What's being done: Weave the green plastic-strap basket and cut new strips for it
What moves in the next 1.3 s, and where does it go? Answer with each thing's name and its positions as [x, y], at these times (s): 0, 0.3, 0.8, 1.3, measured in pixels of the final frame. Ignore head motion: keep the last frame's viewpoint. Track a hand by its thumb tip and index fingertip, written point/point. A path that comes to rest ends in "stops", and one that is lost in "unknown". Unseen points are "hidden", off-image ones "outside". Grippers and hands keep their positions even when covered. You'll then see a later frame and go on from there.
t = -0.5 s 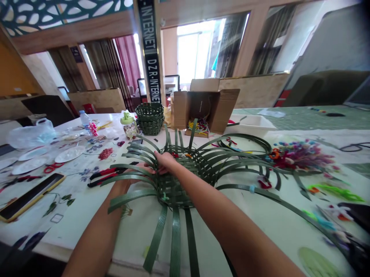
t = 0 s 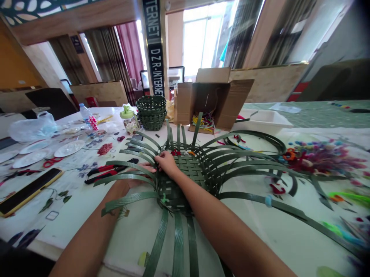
right hand: [155, 157]/[157, 158] [159, 157]/[158, 154] [161, 153]/[162, 154] [161, 153]/[163, 154]

